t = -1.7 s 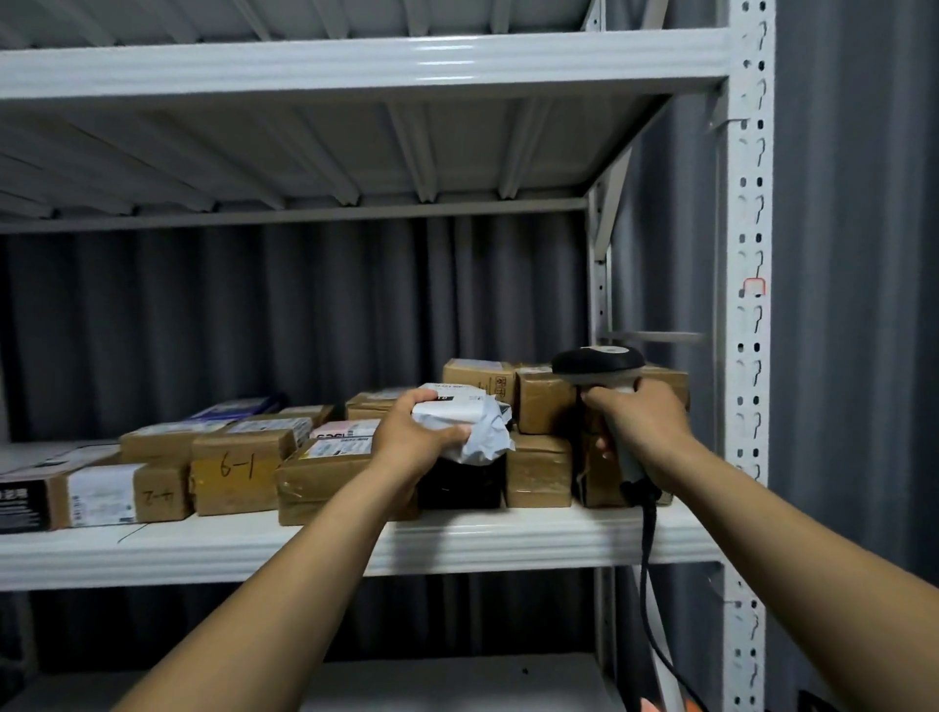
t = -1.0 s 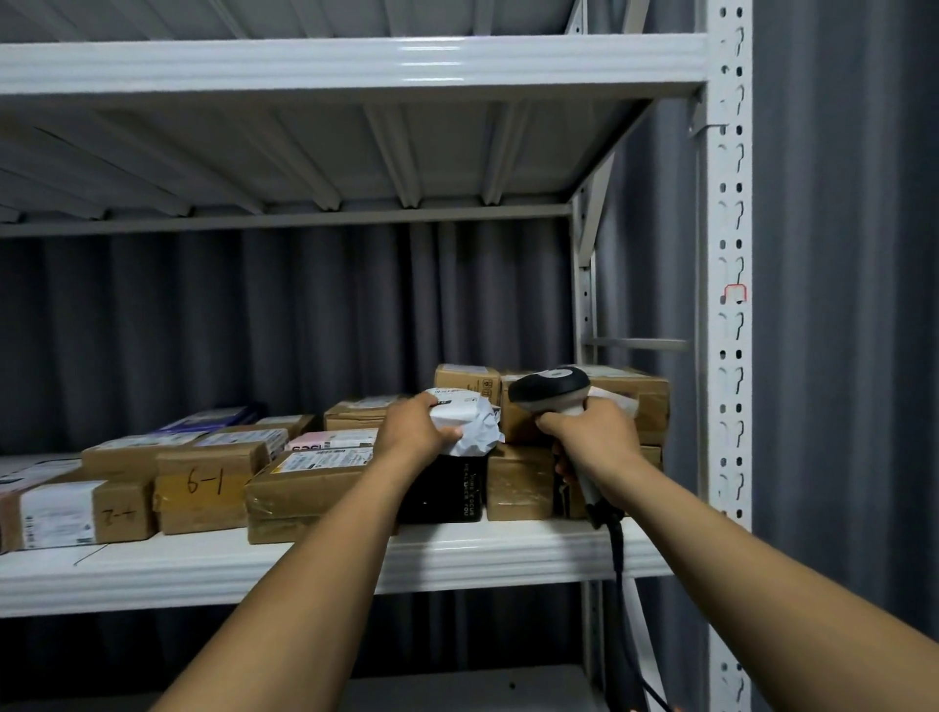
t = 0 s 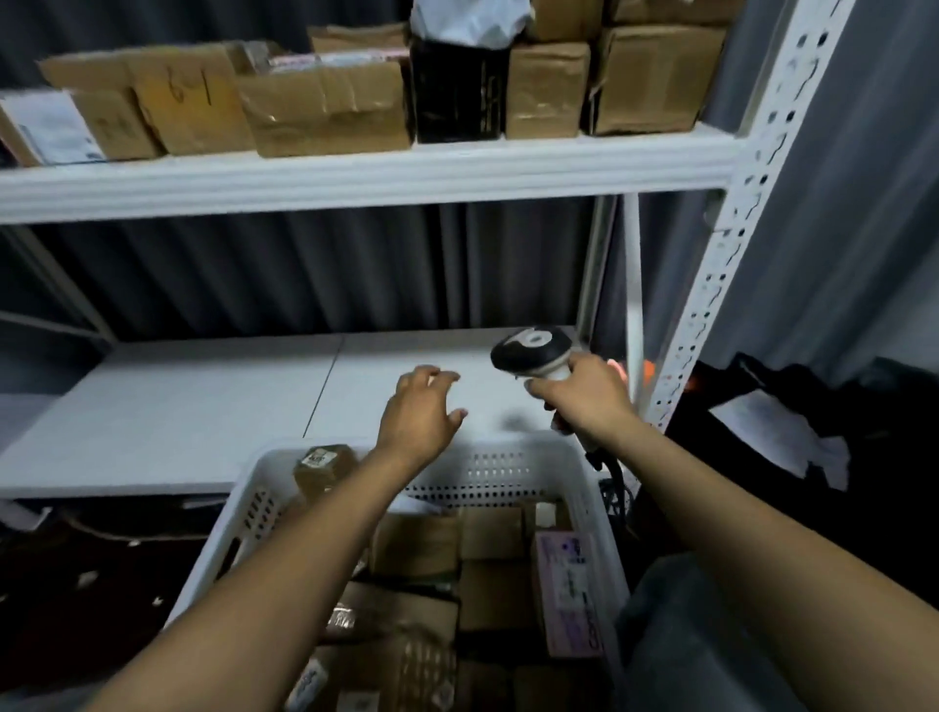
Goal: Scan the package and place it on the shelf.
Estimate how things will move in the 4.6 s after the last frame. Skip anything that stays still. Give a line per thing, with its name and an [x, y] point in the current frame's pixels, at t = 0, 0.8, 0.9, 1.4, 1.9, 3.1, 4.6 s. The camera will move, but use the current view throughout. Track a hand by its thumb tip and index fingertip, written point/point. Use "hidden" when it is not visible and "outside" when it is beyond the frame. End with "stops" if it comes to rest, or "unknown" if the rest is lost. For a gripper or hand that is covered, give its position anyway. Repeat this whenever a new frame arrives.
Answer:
handheld barcode scanner: [541, 366] [441, 430] [440, 432] [441, 420] [488, 391] [473, 411] [532, 323]
long narrow cardboard box: [326, 474] [349, 469] [348, 471] [342, 442] [412, 419] [375, 431] [395, 347]
left hand: [464, 406]/[453, 370] [343, 465]/[325, 445] [345, 466]/[324, 449] [352, 458]/[329, 426] [374, 423]/[328, 401] [358, 471]/[327, 430] [356, 354]/[315, 315]
right hand: [532, 383]/[540, 382] [439, 443]/[452, 446] [437, 446]/[450, 448] [436, 436]/[447, 439] [468, 397]/[472, 396] [464, 423]/[469, 429] [500, 334]/[513, 314]

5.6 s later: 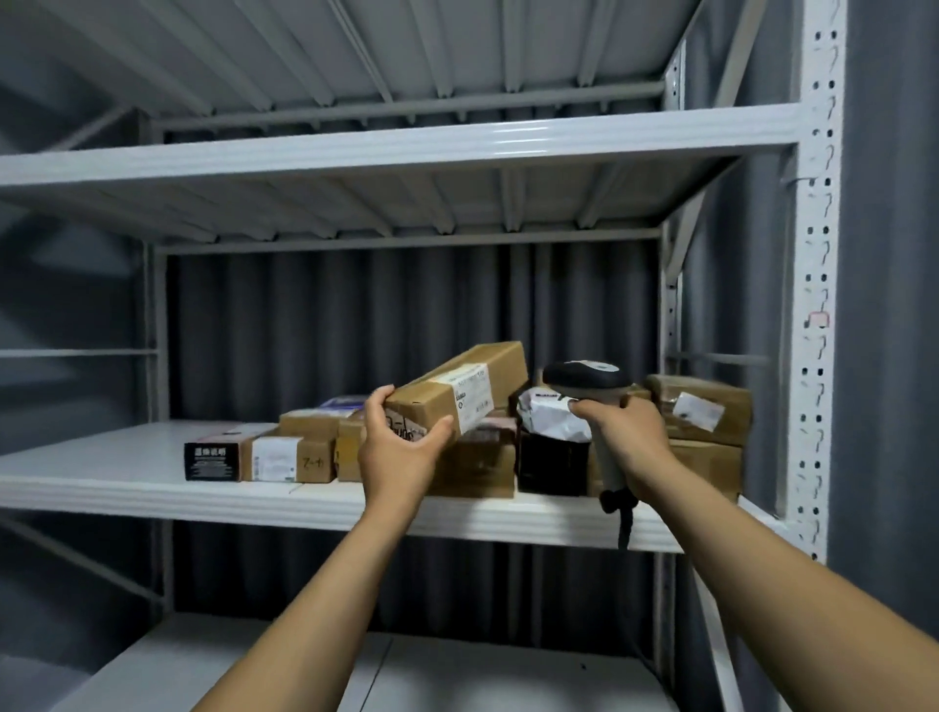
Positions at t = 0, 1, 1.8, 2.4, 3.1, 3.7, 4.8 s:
handheld barcode scanner: [594, 398] [580, 373] [563, 442] outside outside outside outside
long narrow cardboard box: [459, 391] [502, 392] stops
left hand: [449, 416]/[395, 381] [499, 403]/[488, 371] [474, 453]/[468, 413] outside outside outside outside
right hand: [569, 400]/[578, 401] [562, 379]/[569, 391] [545, 454]/[556, 462] outside outside outside outside

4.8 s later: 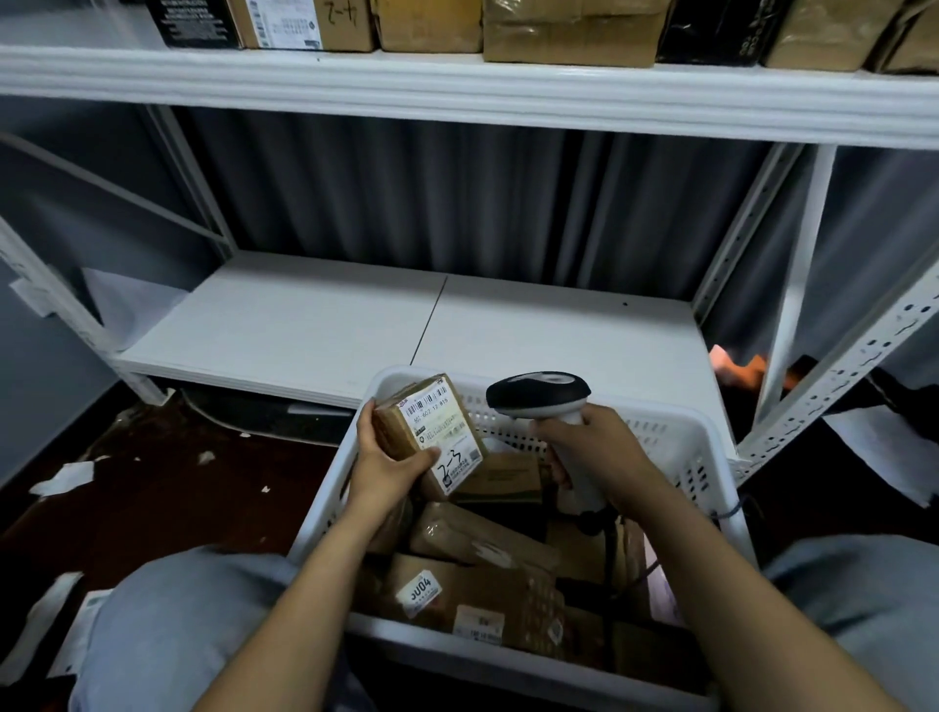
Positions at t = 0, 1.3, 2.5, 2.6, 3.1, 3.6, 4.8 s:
handheld barcode scanner: [549, 413] [578, 382] outside outside outside outside [557, 469]
small cardboard box marked 2-3: [431, 436] [461, 414] outside outside outside outside hidden
left hand: [437, 453]/[373, 398] [439, 413]/[401, 387] outside outside outside outside [450, 550]/[447, 492]
right hand: [533, 423]/[545, 443] [559, 399]/[560, 401] outside outside outside outside [558, 488]/[568, 486]

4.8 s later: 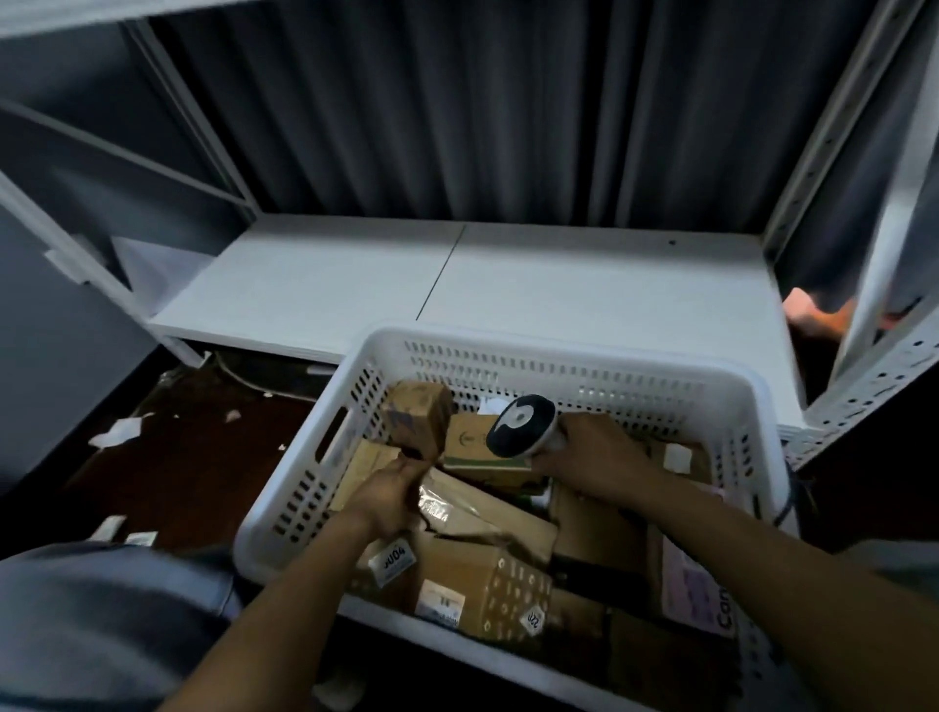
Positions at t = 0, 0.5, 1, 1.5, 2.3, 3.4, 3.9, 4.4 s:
handheld barcode scanner: [531, 433] [518, 430] [596, 379] [578, 475] [581, 422] [556, 436] [560, 431] [601, 410]
flat cardboard box marked 4-1: [486, 517] [481, 503] [480, 453] [494, 524] [460, 426] [384, 420] [391, 427] [401, 411]
left hand: [423, 519]/[428, 456] [418, 518]/[423, 459] [406, 496]/[393, 423] [435, 491]/[420, 485] [412, 487]/[356, 401] [321, 432]/[294, 368] [323, 437]/[299, 372] [326, 423]/[299, 376]
right hand: [530, 456]/[545, 455] [513, 453]/[525, 455] [571, 386]/[576, 389] [557, 487]/[560, 487] [551, 432]/[554, 423] [568, 462]/[570, 448] [569, 457]/[567, 438] [584, 446]/[586, 421]

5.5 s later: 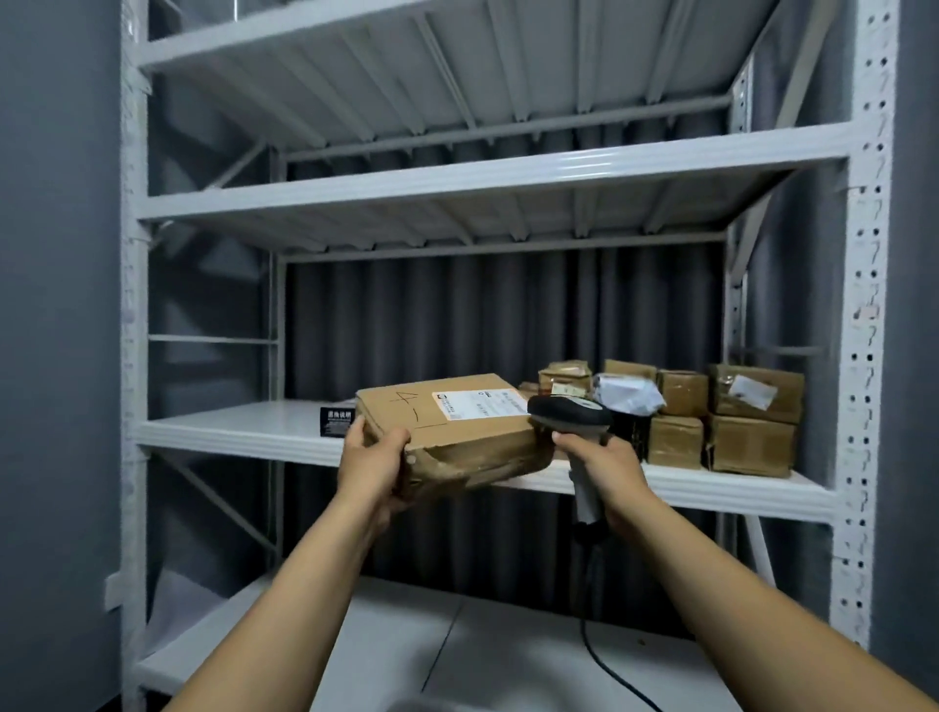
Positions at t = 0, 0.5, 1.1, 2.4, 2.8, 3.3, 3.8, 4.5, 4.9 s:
handheld barcode scanner: [575, 433] [597, 363] [579, 352] [604, 346] [606, 345] [605, 405] [601, 640] outside outside
flat cardboard box marked 4-1: [453, 429] [463, 365] [486, 375] [518, 364] [517, 365] [503, 377] stops
left hand: [403, 433]/[381, 408] [462, 360]/[409, 364] [487, 394]/[451, 359] [498, 381]/[505, 354] [501, 382]/[499, 352] [507, 438]/[505, 407] [498, 656]/[493, 609] outside outside
right hand: [550, 433]/[557, 435] [579, 362]/[589, 369] [563, 356]/[569, 358] [595, 353]/[597, 358] [592, 350]/[598, 359] [594, 416]/[600, 421] [600, 663]/[608, 663] outside outside

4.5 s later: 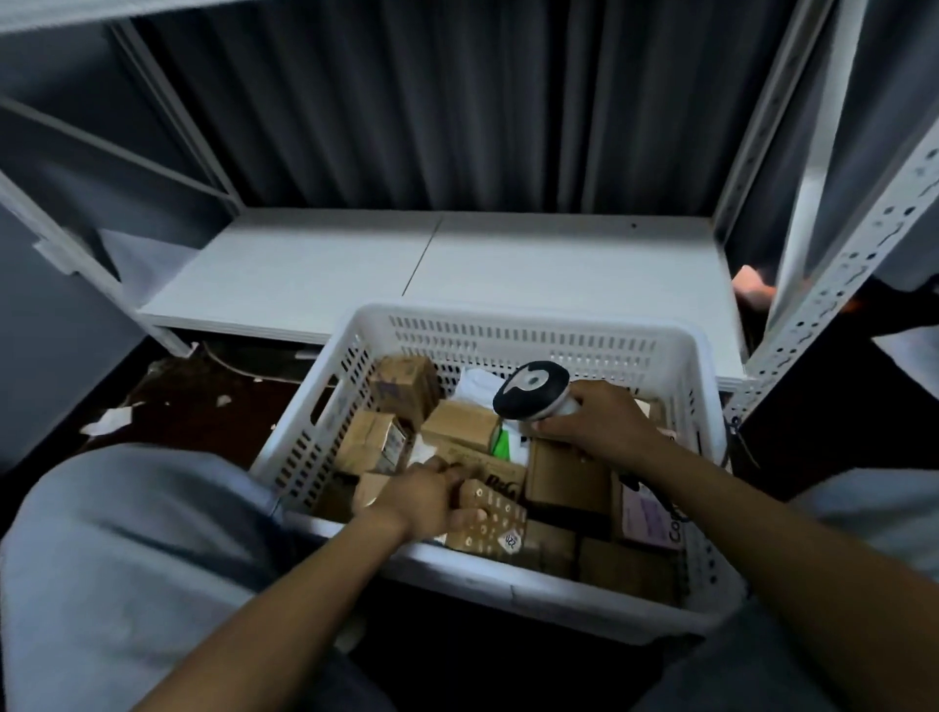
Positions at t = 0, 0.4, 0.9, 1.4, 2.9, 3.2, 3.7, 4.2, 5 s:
handheld barcode scanner: [540, 399] [541, 403] [562, 373] [563, 368] [538, 389] [537, 388] [557, 360] [535, 87] outside
patterned brown Moody box: [472, 517] [474, 516] [470, 411] [465, 421] [404, 420] [409, 417] [402, 401] outside hidden
left hand: [482, 511]/[475, 464] [488, 525]/[463, 469] [492, 466]/[460, 394] [495, 506]/[431, 369] [391, 416]/[375, 381] [393, 416]/[379, 380] [390, 387]/[380, 365] [300, 105]/[344, 137] outside
right hand: [533, 421]/[545, 410] [533, 423]/[549, 418] [538, 383]/[539, 375] [538, 370]/[529, 377] [549, 414]/[555, 402] [551, 413]/[554, 400] [559, 389]/[558, 381] [483, 100]/[478, 109] outside

